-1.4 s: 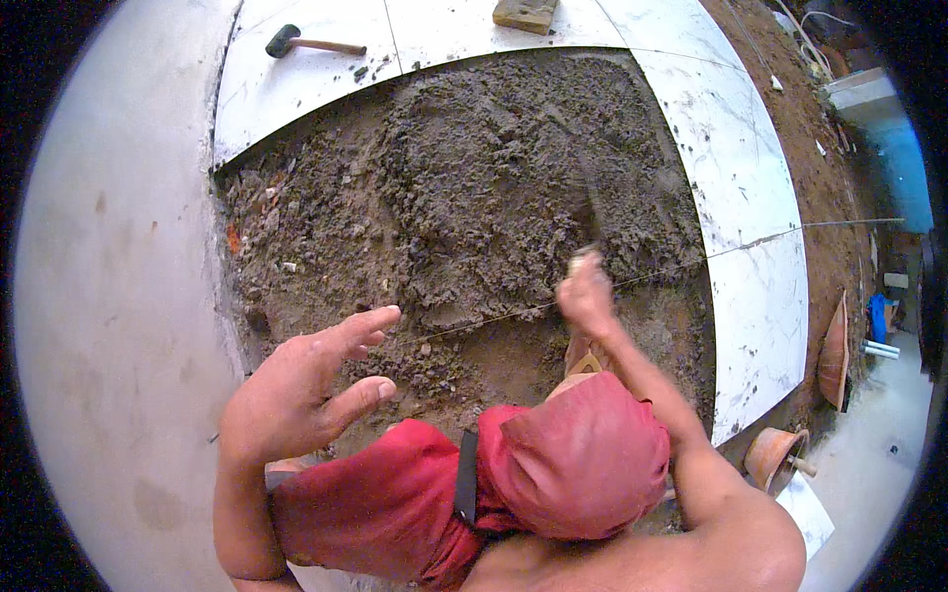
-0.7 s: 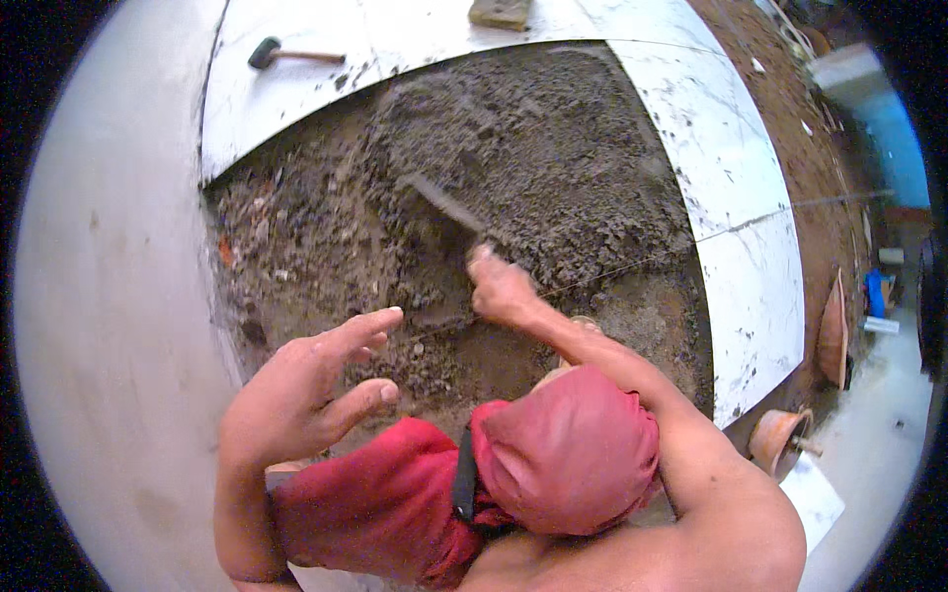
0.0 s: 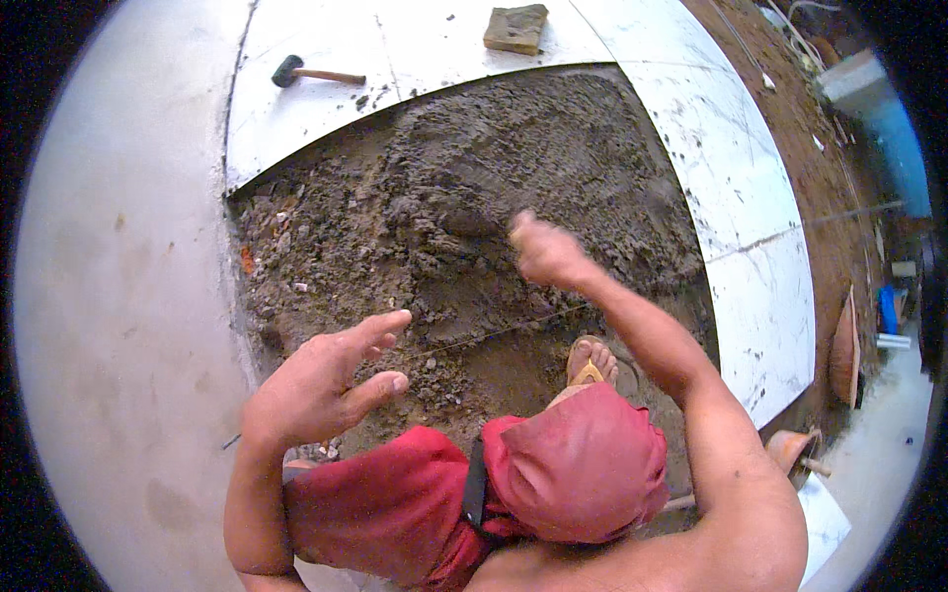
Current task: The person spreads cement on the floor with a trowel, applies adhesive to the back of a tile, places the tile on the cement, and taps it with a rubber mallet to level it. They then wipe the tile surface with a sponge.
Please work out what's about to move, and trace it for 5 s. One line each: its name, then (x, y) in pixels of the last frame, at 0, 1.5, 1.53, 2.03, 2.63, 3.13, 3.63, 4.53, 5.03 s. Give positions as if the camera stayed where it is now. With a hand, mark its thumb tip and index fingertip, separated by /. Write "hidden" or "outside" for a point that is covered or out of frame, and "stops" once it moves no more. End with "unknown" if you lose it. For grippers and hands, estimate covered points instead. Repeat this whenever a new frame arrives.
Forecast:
wooden-handled steel trowel with shiny blade: (481, 225) (423, 180) (418, 178) (425, 156) (450, 120) (463, 124) (501, 104) (480, 274) (461, 291)
left hand: (405, 384)/(402, 316) (402, 418)/(395, 351) (402, 416)/(395, 349) (382, 408)/(383, 339) (386, 391)/(385, 324) (381, 390)/(379, 325) (379, 400)/(376, 335) (359, 331)/(356, 269) (348, 293)/(348, 239)
right hand: (529, 251)/(523, 221) (454, 181)/(464, 168) (448, 179)/(458, 167) (451, 159)/(467, 153) (466, 127)/(470, 121) (481, 138)/(492, 137) (507, 121)/(513, 124) (519, 279)/(530, 290) (476, 296)/(492, 304)

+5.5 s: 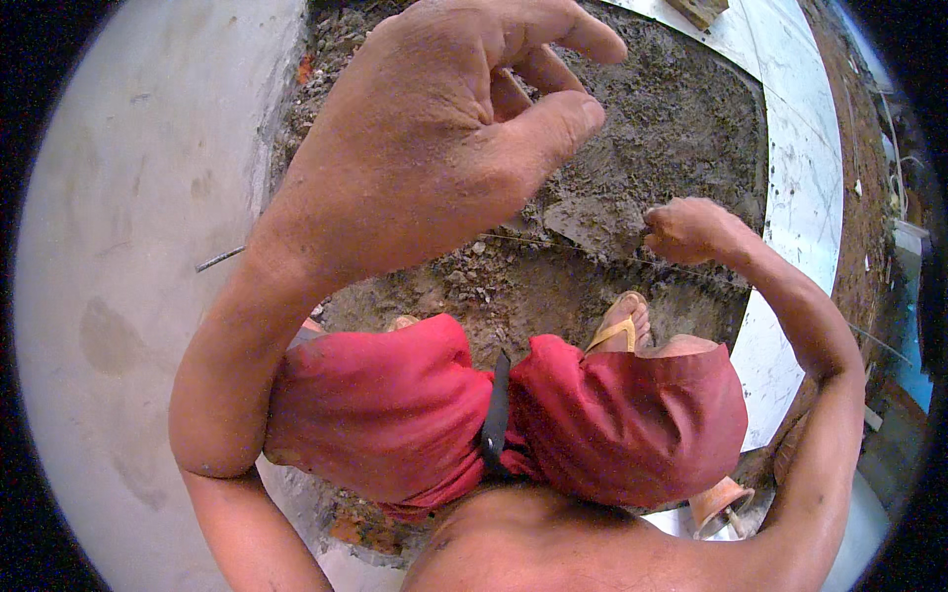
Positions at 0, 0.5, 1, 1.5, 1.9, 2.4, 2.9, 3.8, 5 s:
wooden-handled steel trowel with shiny blade: (607, 226) (505, 230) (533, 160) (522, 207) (678, 244) (658, 243) (732, 271) (658, 82) (755, 138)
left hand: (628, 122)/(616, 47) (597, 119)/(614, 74) (626, 126)/(618, 73) (600, 141)/(630, 94) (586, 158)/(614, 113) (563, 153)/(584, 116) (568, 161)/(587, 126) (526, 161)/(543, 117) (525, 179)/(551, 134)
right hand: (651, 237)/(664, 231) (513, 269)/(530, 254) (583, 160)/(566, 147) (541, 264)/(549, 240) (663, 291)/(677, 287) (658, 296)/(667, 289) (716, 308)/(720, 311) (664, 112)/(672, 123) (759, 153)/(756, 157)

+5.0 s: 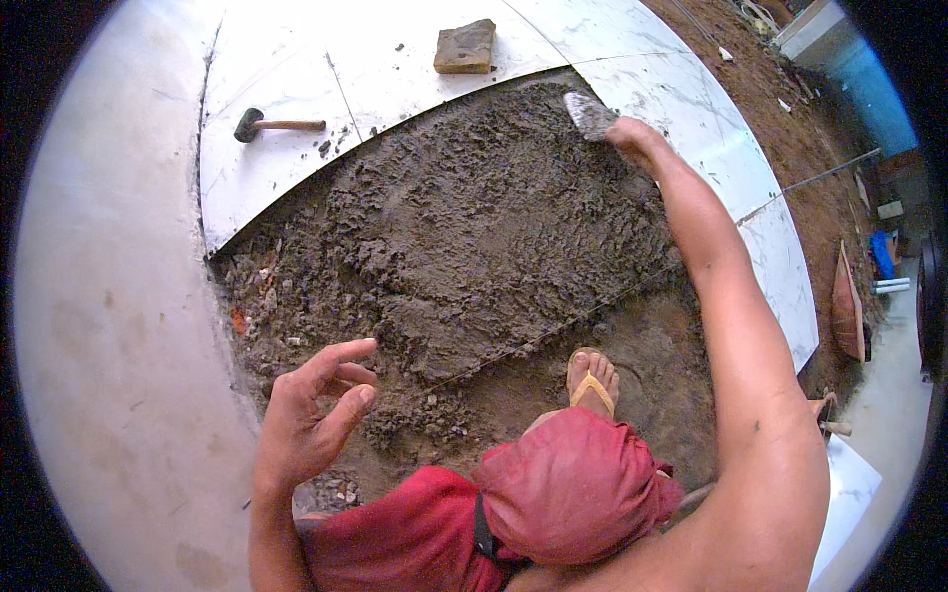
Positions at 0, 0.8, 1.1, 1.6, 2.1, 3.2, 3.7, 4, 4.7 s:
wooden-handled steel trowel with shiny blade: (595, 121) (658, 200) (692, 273) (664, 310) (624, 300) (574, 312) (551, 266) (441, 331) (321, 367)
left hand: (365, 391)/(365, 345) (371, 395)/(375, 349) (379, 406)/(386, 354) (379, 397)/(384, 349) (380, 389)/(385, 344) (379, 390)/(384, 344) (393, 387)/(394, 339) (372, 379)/(373, 336) (197, 399)/(154, 353)
right hand: (607, 132)/(610, 136) (675, 206)/(678, 221) (705, 277)/(700, 295) (683, 321)/(672, 335) (654, 316)/(647, 333) (589, 341)/(585, 348) (573, 287)/(574, 298) (494, 344)/(501, 352) (342, 373)/(358, 380)

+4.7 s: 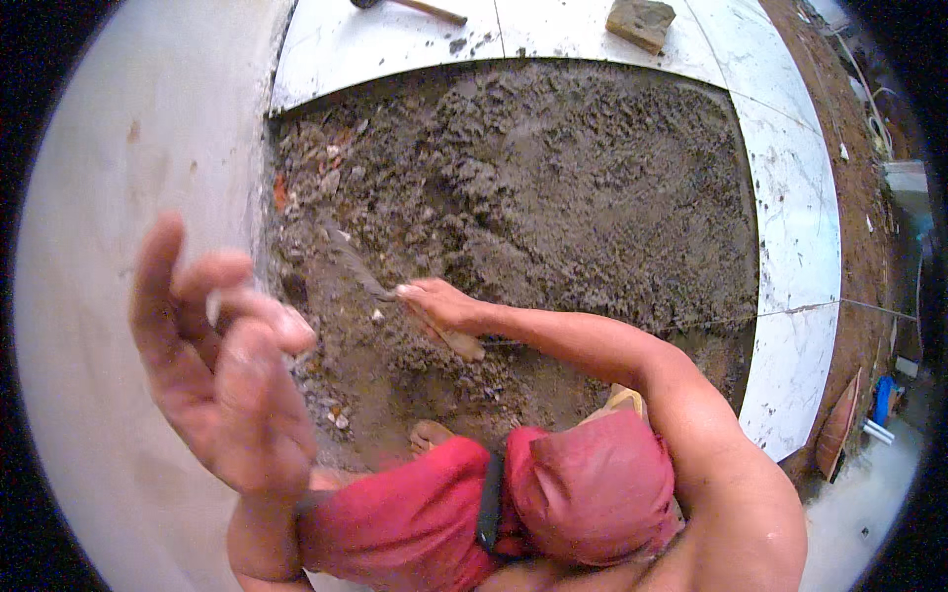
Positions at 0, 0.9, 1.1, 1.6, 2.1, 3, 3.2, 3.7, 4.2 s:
wooden-handled steel trowel with shiny blade: (378, 286) (460, 187) (489, 148) (508, 101) (605, 150) (702, 584) (650, 552) (637, 565) (637, 565)
white marble-look tile with brown back: (755, 579) (755, 579) (755, 579) (755, 579) (755, 579) (755, 579) (755, 579) (755, 579) outside
left hand: (240, 330)/(175, 230) (654, 520)/(659, 488) (666, 509)/(662, 479) (670, 502)/(672, 473) (666, 492)/(665, 474) (578, 528)/(572, 484) (684, 565)/(690, 533) outside/(762, 580) outside/(781, 582)
right hand: (395, 297)/(405, 309) (478, 194)/(486, 200) (498, 154)/(501, 166) (541, 115)/(549, 111) (621, 184)/(619, 192) outside (622, 577)/(627, 564) outside outside/(677, 591)

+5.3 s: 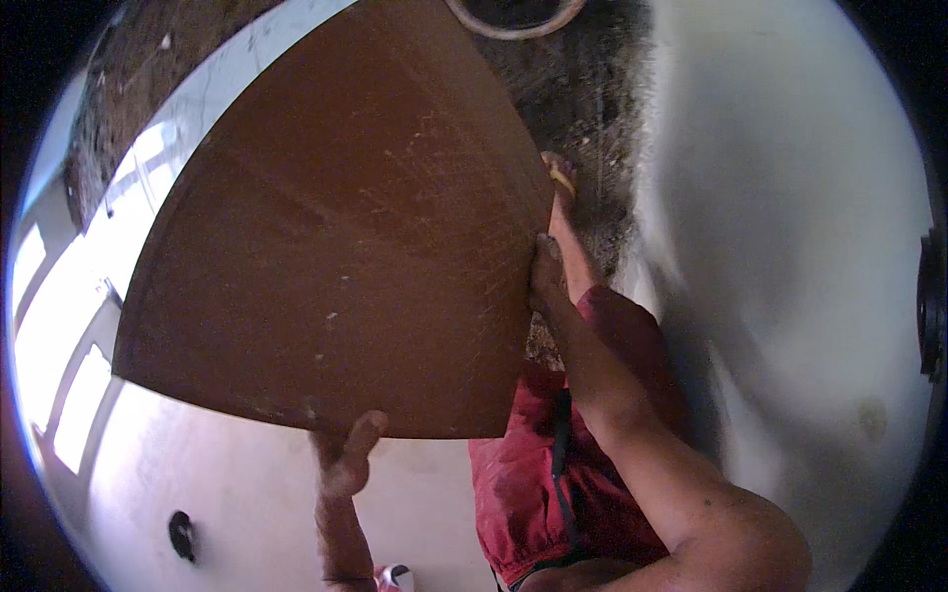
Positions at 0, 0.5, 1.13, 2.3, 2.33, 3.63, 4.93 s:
white marble-look tile with brown back: (355, 244) (402, 327) (412, 349) (445, 360) (449, 363) (442, 278) (485, 256)
orange mortar bucket: (514, 9) (514, 9) (514, 9) (514, 9) (514, 9) (514, 9) (541, 27)
left hand: (369, 412)/(333, 365) (389, 376)/(393, 371) (419, 394)/(423, 390) (399, 367)/(411, 365) (402, 357)/(413, 358) (476, 310)/(475, 292) (446, 348)/(450, 337)
right hand: (536, 233)/(528, 228) (517, 226)/(540, 229) (521, 247)/(552, 248) (492, 283)/(507, 267) (503, 297)/(517, 280) (499, 319)/(489, 313) (582, 74)/(576, 76)

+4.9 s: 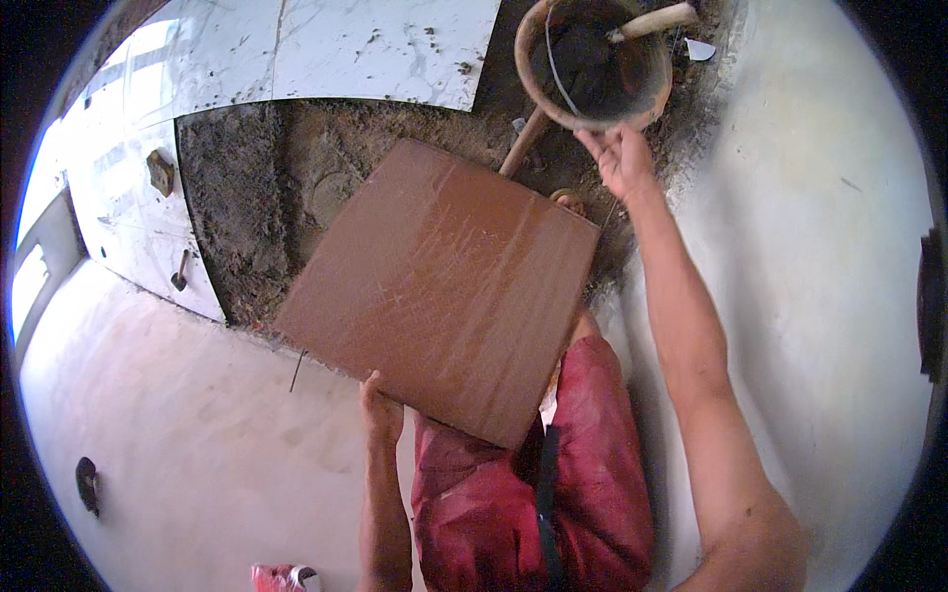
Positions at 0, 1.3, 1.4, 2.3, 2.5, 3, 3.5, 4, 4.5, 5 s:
white marble-look tile with brown back: (441, 289) (405, 295) stops
orange mortar bucket: (594, 62) (257, 149) (247, 150) (243, 151) (242, 146) (261, 130) (266, 150) (243, 177) (235, 160) (244, 214)
wooden-handled trowel with dark coated blade: (619, 34) (374, 85) (372, 95) (365, 120) (362, 116) (390, 115) (401, 50) (359, 147) (369, 138) (470, 155)
left hand: (378, 376)/(384, 363) (229, 193)/(217, 157) (222, 187)/(209, 155) (226, 174)/(212, 161) (224, 172)/(212, 160) (247, 157)/(235, 139) (254, 145)/(243, 125) (187, 158)/(184, 119) (197, 175)/(181, 156) (216, 275)/(202, 263)
right hand: (611, 126)/(604, 125) (438, 91)/(442, 55) (432, 104)/(437, 69) (425, 140)/(377, 118) (422, 152)/(379, 121) (441, 140)/(429, 104) (455, 56)/(426, 38) (385, 164)/(407, 138) (436, 162)/(438, 137) (516, 164)/(519, 148)

